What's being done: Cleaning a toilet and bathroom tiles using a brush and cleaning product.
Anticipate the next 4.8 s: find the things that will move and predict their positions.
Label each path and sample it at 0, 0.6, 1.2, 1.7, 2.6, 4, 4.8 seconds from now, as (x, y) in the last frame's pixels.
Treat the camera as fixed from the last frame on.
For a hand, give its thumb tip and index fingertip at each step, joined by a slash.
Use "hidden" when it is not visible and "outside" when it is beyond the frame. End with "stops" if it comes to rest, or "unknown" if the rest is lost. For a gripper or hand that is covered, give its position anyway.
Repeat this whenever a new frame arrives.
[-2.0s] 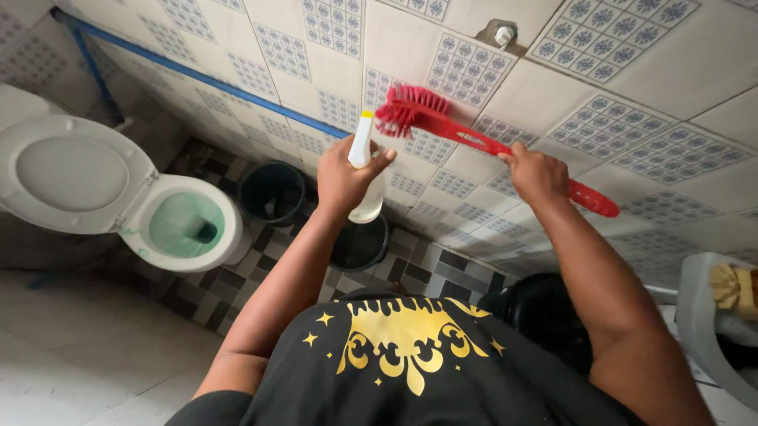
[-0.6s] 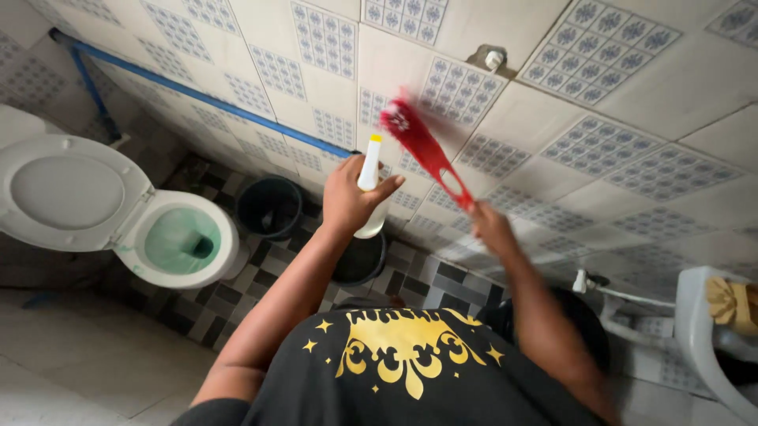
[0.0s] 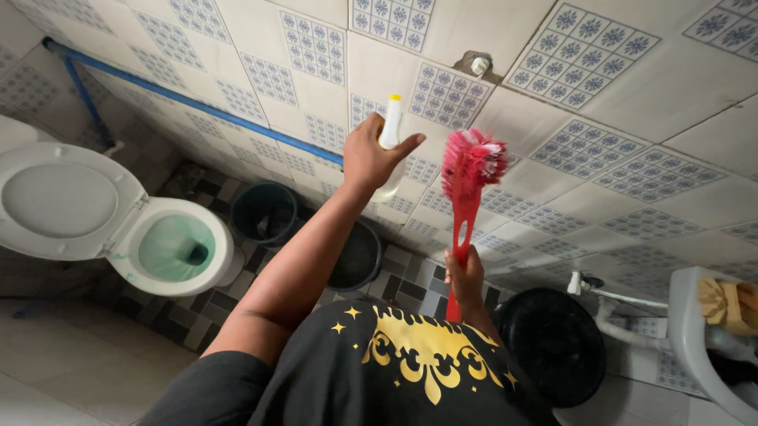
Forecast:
red scrub brush: (465, 219) (501, 231) (493, 178) (505, 184) (483, 225) (439, 124) (414, 126)
white spray bottle with yellow nozzle: (390, 148) (452, 200) (415, 199) (411, 206) (415, 205) (372, 203) (362, 205)
left hand: (424, 142)/(385, 142) (486, 212)/(452, 191) (446, 200)/(418, 191) (441, 202)/(415, 194) (446, 209)/(414, 192) (399, 197)/(376, 195) (392, 197)/(366, 195)
right hand: (447, 253)/(454, 257) (475, 254)/(479, 257) (483, 208)/(499, 209) (508, 212)/(527, 213) (483, 248)/(499, 251) (436, 153)/(455, 156) (423, 156)/(440, 157)

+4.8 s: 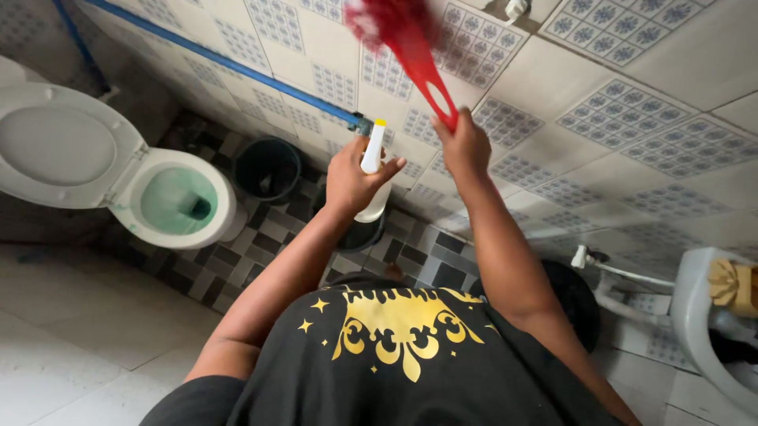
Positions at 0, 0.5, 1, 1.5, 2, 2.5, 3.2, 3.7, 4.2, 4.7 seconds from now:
red scrub brush: (431, 85) (440, 89) (430, 81) (465, 123) (462, 194) (490, 237) (539, 182) (526, 187) (549, 194) (566, 165)
white spray bottle with yellow nozzle: (372, 170) (353, 163) (350, 165) (353, 169) (393, 165) (447, 180) (474, 184) (459, 205) (463, 244) (488, 233)
left hand: (404, 164)/(377, 159) (384, 153)/(357, 150) (380, 156)/(355, 149) (383, 159)/(353, 157) (424, 165)/(387, 158) (475, 186)/(445, 169) (507, 185)/(477, 173) (489, 200)/(458, 193) (495, 240)/(464, 229) (524, 225)/(488, 221)
right hand: (438, 120)/(457, 121) (446, 123)/(468, 127) (434, 113)/(457, 114) (464, 154)/(484, 156) (460, 218)/(473, 225) (477, 261)/(485, 269) (546, 204)/(558, 211) (537, 205)/(550, 211) (558, 214)/(573, 223) (563, 194)/(580, 201)

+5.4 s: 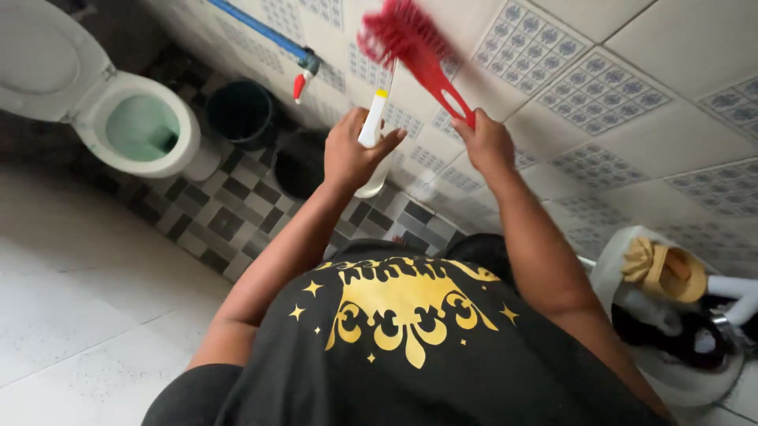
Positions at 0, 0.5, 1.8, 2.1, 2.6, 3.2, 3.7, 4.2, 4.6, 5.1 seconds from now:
red scrub brush: (445, 95) (467, 152) (452, 156) (462, 157) (427, 107) (435, 155) (398, 126) (394, 141) (387, 163) (369, 182)
white spray bottle with yellow nozzle: (372, 143) (371, 151) (363, 157) (360, 150) (299, 151) (274, 153) (313, 152) (327, 188) (329, 202) (324, 211)
left hand: (402, 138)/(374, 135) (402, 137)/(374, 136) (385, 141)/(362, 143) (382, 138)/(357, 140) (321, 140)/(299, 136) (297, 140)/(278, 137) (334, 141)/(317, 139) (344, 182)/(321, 177) (340, 197)/(323, 197) (325, 203)/(317, 205)
right hand: (453, 123)/(473, 127) (459, 154)/(475, 150) (454, 181)/(466, 191) (460, 179)/(472, 188) (439, 124)/(452, 137) (436, 155)/(450, 163) (398, 122)/(413, 128) (405, 151)/(413, 160) (388, 178)/(397, 177) (367, 206)/(373, 204)

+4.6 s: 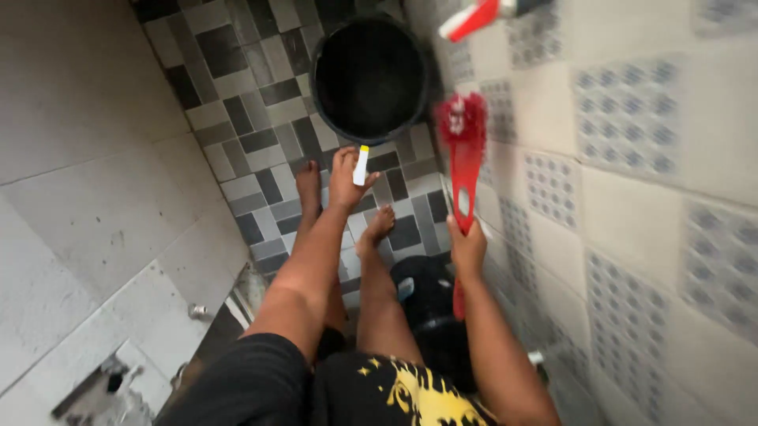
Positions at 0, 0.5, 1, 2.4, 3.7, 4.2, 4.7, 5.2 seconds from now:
red scrub brush: (464, 195) (422, 177) (423, 182) (473, 249) (526, 261) (551, 299) (515, 272) (548, 303)
white spray bottle with yellow nozzle: (360, 172) (346, 148) (329, 133) (439, 211) (423, 219) (445, 227) (472, 256) (494, 272)
left hand: (377, 177)/(357, 160) (354, 141)/(344, 132) (337, 129)/(333, 120) (464, 225)/(449, 198) (448, 233)/(439, 212) (470, 244)/(459, 224) (498, 281)/(488, 252) (514, 300)/(512, 268)
right hand: (450, 217)/(460, 220) (397, 202)/(405, 206) (403, 203)/(409, 209) (461, 271)/(468, 280) (519, 272)/(520, 285) (543, 314)/(541, 331) (530, 293)/(526, 295) (547, 326)/(538, 334)

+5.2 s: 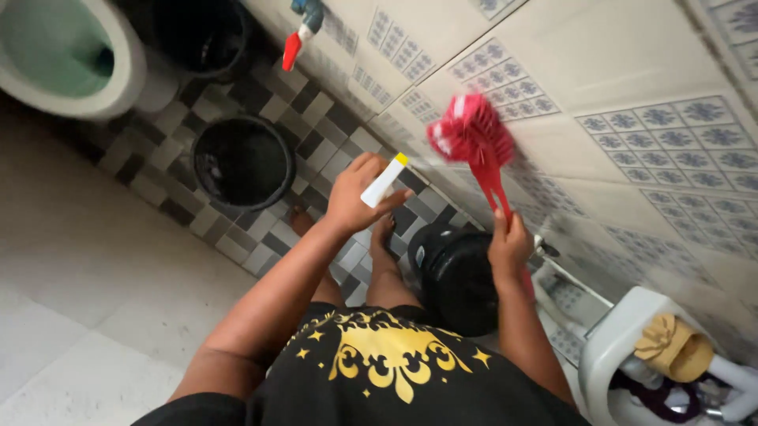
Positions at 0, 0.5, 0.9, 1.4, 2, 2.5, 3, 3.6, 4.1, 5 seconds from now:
red scrub brush: (493, 192) (459, 184) (434, 177) (432, 185) (427, 173) (410, 142) (401, 137) (403, 134) (464, 82) (406, 92)
white spray bottle with yellow nozzle: (381, 186) (380, 191) (361, 165) (355, 157) (357, 168) (323, 179) (352, 177) (331, 166) (258, 183) (281, 161)
left hand: (409, 197)/(393, 175) (408, 200)/(393, 178) (390, 166)/(365, 151) (378, 152)/(353, 144) (382, 174)/(360, 176) (347, 179)/(333, 175) (376, 177)/(359, 168) (370, 175)/(343, 160) (293, 171)/(267, 166) (307, 154)/(289, 149)
right hand: (500, 210)/(504, 221) (463, 195)/(473, 204) (441, 198)/(447, 204) (439, 207)/(441, 211) (432, 198)/(437, 200) (419, 167)/(427, 175) (407, 165)/(413, 170) (399, 167)/(397, 170) (430, 140)/(427, 140) (405, 132)/(398, 138)

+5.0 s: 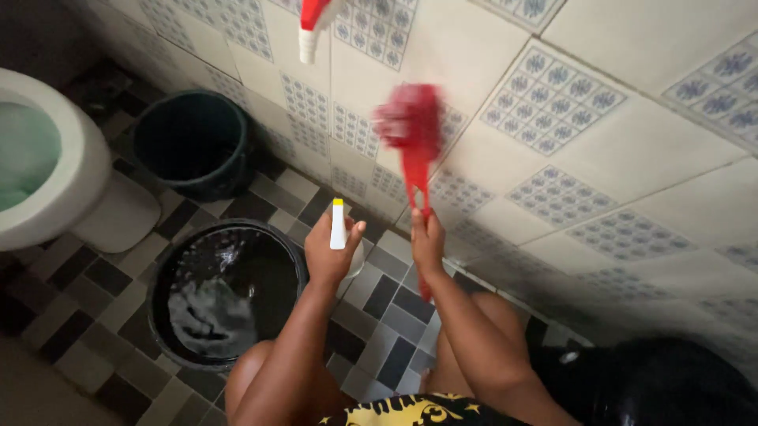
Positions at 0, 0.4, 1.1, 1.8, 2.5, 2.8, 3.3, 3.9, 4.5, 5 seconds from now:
red scrub brush: (418, 187) (436, 133) (415, 152) (424, 185) (384, 221) (377, 222) (376, 197) (392, 166) (377, 177) (394, 168)
white spray bottle with yellow nozzle: (342, 234) (339, 233) (337, 229) (344, 229) (345, 227) (342, 227) (337, 223) (332, 224) (330, 220) (328, 218)
left hand: (362, 224)/(347, 226) (360, 221)/(344, 222) (358, 216)/(341, 220) (365, 217)/(345, 217) (370, 219)/(345, 219) (370, 218)/(347, 218) (359, 212)/(336, 211) (352, 211)/(333, 210) (350, 207)/(331, 208) (347, 203)/(328, 204)
right hand: (424, 213)/(419, 222) (427, 165)/(418, 174) (417, 181)/(416, 192) (426, 213)/(427, 220) (395, 238)/(402, 234) (390, 240)/(400, 241) (390, 224)/(396, 220) (397, 195)/(403, 191) (394, 196)/(404, 194) (412, 196)/(425, 197)

